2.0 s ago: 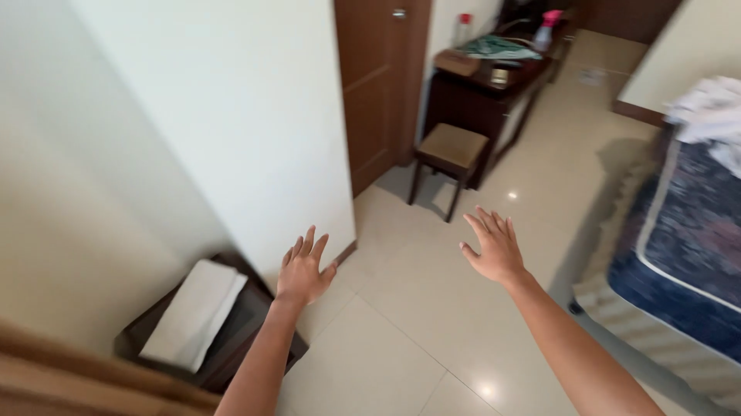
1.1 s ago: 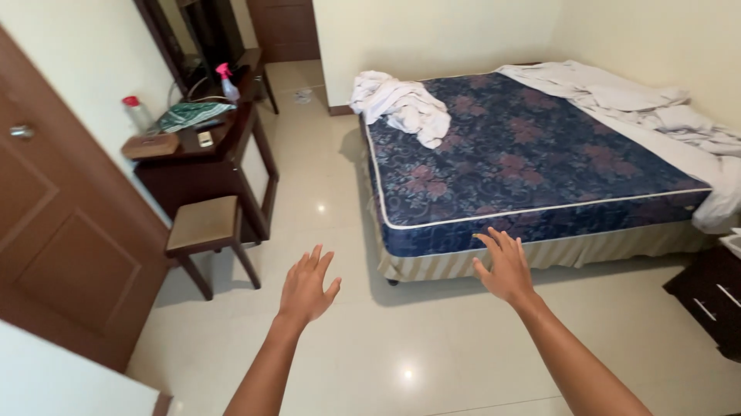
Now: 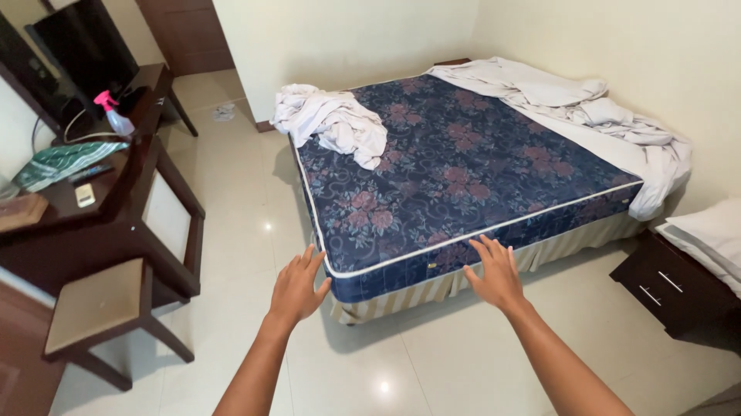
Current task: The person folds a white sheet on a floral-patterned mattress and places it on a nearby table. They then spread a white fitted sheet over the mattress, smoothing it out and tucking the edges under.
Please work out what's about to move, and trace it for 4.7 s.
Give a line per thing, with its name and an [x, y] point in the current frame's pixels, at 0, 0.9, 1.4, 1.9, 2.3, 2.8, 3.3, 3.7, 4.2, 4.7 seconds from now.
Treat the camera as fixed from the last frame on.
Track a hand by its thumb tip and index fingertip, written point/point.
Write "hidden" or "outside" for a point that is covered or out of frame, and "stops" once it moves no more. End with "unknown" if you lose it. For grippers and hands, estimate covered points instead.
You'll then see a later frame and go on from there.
left hand: [328, 281]/[322, 251] [258, 203]/[254, 181] [268, 161]/[263, 144] [272, 136]/[268, 123] [269, 123]/[268, 111] [267, 110]/[266, 99] [269, 98]/[268, 89] [273, 92]/[271, 82] [280, 97]/[277, 88] [303, 121]/[290, 110]
right hand: [466, 268]/[473, 240] [370, 197]/[377, 173] [363, 155]/[367, 134] [352, 135]/[357, 116] [344, 125]/[352, 106] [336, 115]/[344, 99] [331, 97]/[336, 83] [329, 87]/[333, 74] [325, 88]/[329, 75] [311, 120]/[309, 104]

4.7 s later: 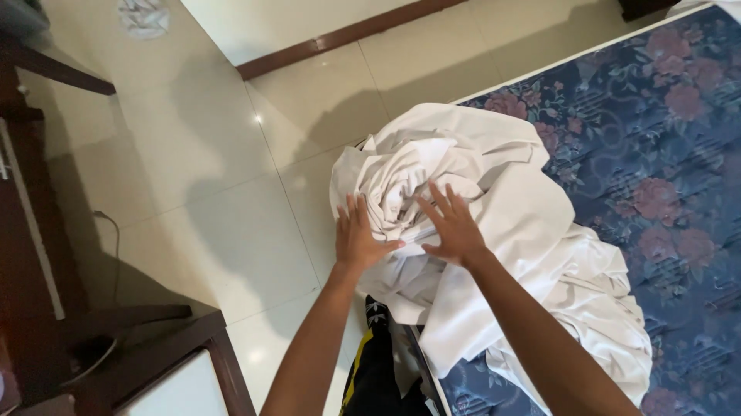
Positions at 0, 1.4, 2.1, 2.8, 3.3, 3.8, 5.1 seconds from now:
crumpled white sheet: [480, 231] [512, 250] [555, 302] [558, 295] [553, 274] [524, 260] [592, 290]
left hand: [403, 246]/[357, 195] [488, 255]/[508, 235] outside [512, 325]/[528, 301] [376, 288]/[381, 255] [380, 286]/[385, 254] [475, 299]/[511, 271]
right hand: [424, 250]/[417, 197] [506, 255]/[504, 231] outside [585, 391]/[623, 371] [413, 312]/[427, 275] [405, 278]/[400, 247] [548, 345]/[557, 328]

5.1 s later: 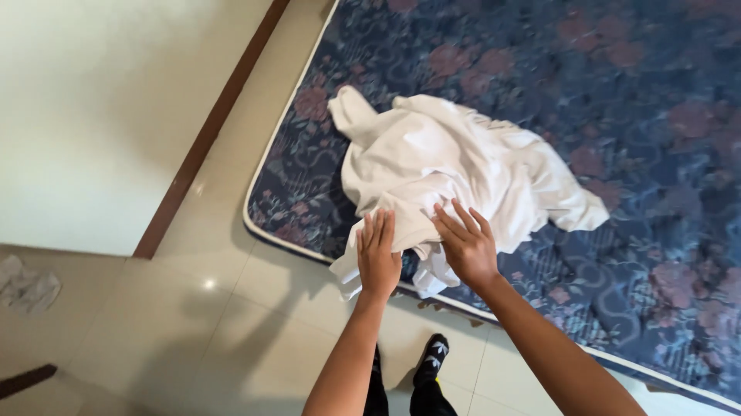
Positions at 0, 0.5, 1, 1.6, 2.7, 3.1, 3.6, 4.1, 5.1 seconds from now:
crumpled white sheet: [440, 179] [461, 167] [461, 162] [457, 158] [457, 161] [448, 165] [459, 172] [456, 173] [463, 223]
left hand: [395, 249]/[391, 212] [459, 209]/[471, 171] [455, 202]/[465, 165] [448, 184]/[454, 154] [468, 200]/[451, 142] [461, 192]/[455, 142] [476, 196]/[480, 147] [471, 200]/[492, 169] [459, 232]/[473, 213]
right hand: [444, 234]/[434, 219] [523, 210]/[522, 189] [513, 201]/[513, 182] [448, 227]/[469, 169] [450, 168]/[459, 132] [471, 179]/[487, 149] [481, 213]/[493, 190] [482, 214]/[497, 187] [461, 240]/[473, 218]

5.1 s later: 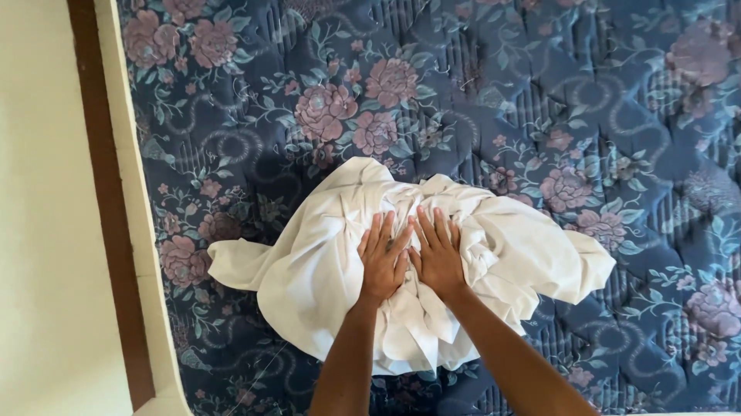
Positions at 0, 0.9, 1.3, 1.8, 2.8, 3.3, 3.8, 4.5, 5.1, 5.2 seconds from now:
crumpled white sheet: [399, 266] [389, 278] [391, 278] [390, 279] [382, 258] [384, 257] [383, 253] [381, 249] [376, 236] [376, 233]
left hand: [403, 251]/[410, 224] [388, 263]/[388, 236] [392, 262]/[391, 237] [389, 264]/[389, 239] [374, 242]/[377, 215] [375, 236]/[378, 210] [380, 238]/[380, 209] [409, 231]/[413, 204] [428, 230]/[429, 201] [424, 229]/[429, 200]
right hand: [411, 251]/[414, 218] [395, 261]/[393, 231] [397, 261]/[396, 231] [394, 263]/[394, 233] [444, 258]/[474, 214] [484, 256]/[505, 228] [500, 254]/[502, 228] [401, 256]/[405, 228] [425, 272]/[444, 237] [434, 276]/[466, 226]

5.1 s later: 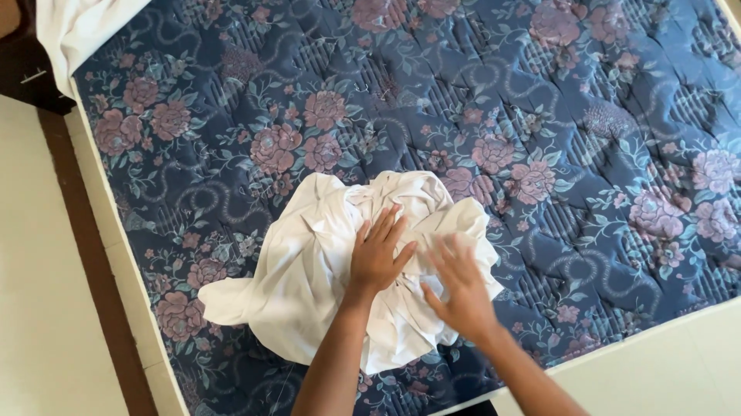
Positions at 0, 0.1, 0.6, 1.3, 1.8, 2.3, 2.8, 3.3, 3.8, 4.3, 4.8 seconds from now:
crumpled white sheet: [365, 268] [363, 265] [357, 267] [365, 272] [324, 306] [308, 335] [319, 340] [310, 346] [317, 331] [321, 313] [322, 304]
left hand: [412, 245]/[403, 217] [408, 245]/[403, 217] [407, 245]/[416, 220] [391, 250]/[396, 221] [285, 295]/[282, 264] [319, 378]/[226, 335] [319, 361]/[252, 322] [286, 372]/[210, 364] [298, 327]/[263, 305] [303, 310]/[271, 296] [305, 315]/[265, 300]
right hand: [422, 287]/[427, 247] [433, 288]/[444, 229] [439, 287]/[443, 233] [442, 269]/[432, 256] [337, 298]/[313, 294] [277, 339]/[227, 324] [285, 356]/[244, 336] [269, 343]/[244, 298] [309, 331]/[262, 295] [292, 280]/[269, 245] [289, 289]/[268, 252]

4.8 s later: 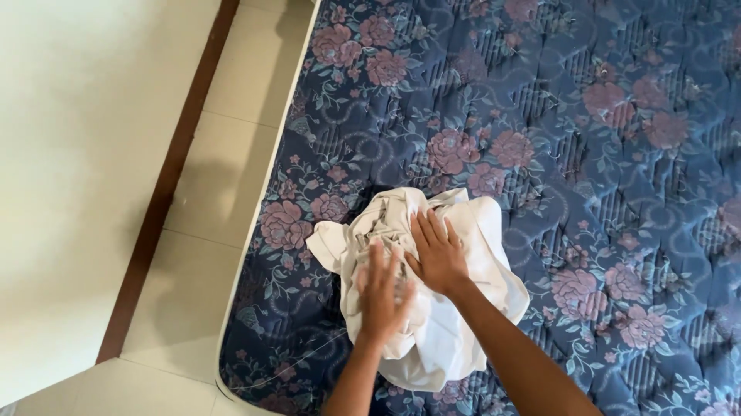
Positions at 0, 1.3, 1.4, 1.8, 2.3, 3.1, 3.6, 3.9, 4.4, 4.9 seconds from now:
crumpled white sheet: [425, 283] [418, 260] [418, 260] [414, 258] [416, 257] [413, 262] [414, 264] [410, 269] [407, 264] [414, 264]
left hand: [413, 281]/[394, 247] [418, 267]/[406, 235] [430, 286]/[402, 239] [417, 298]/[392, 241] [412, 292]/[389, 238] [413, 307]/[390, 249] [422, 312]/[386, 249] [429, 311]/[387, 259] [418, 308]/[385, 254] [426, 306]/[390, 246]
right hand: [406, 254]/[415, 216] [420, 277]/[409, 228] [418, 278]/[404, 225] [416, 286]/[404, 230] [427, 293]/[403, 243] [435, 312]/[401, 250] [437, 292]/[401, 246] [433, 286]/[397, 250] [431, 307]/[396, 249] [434, 293]/[404, 243]

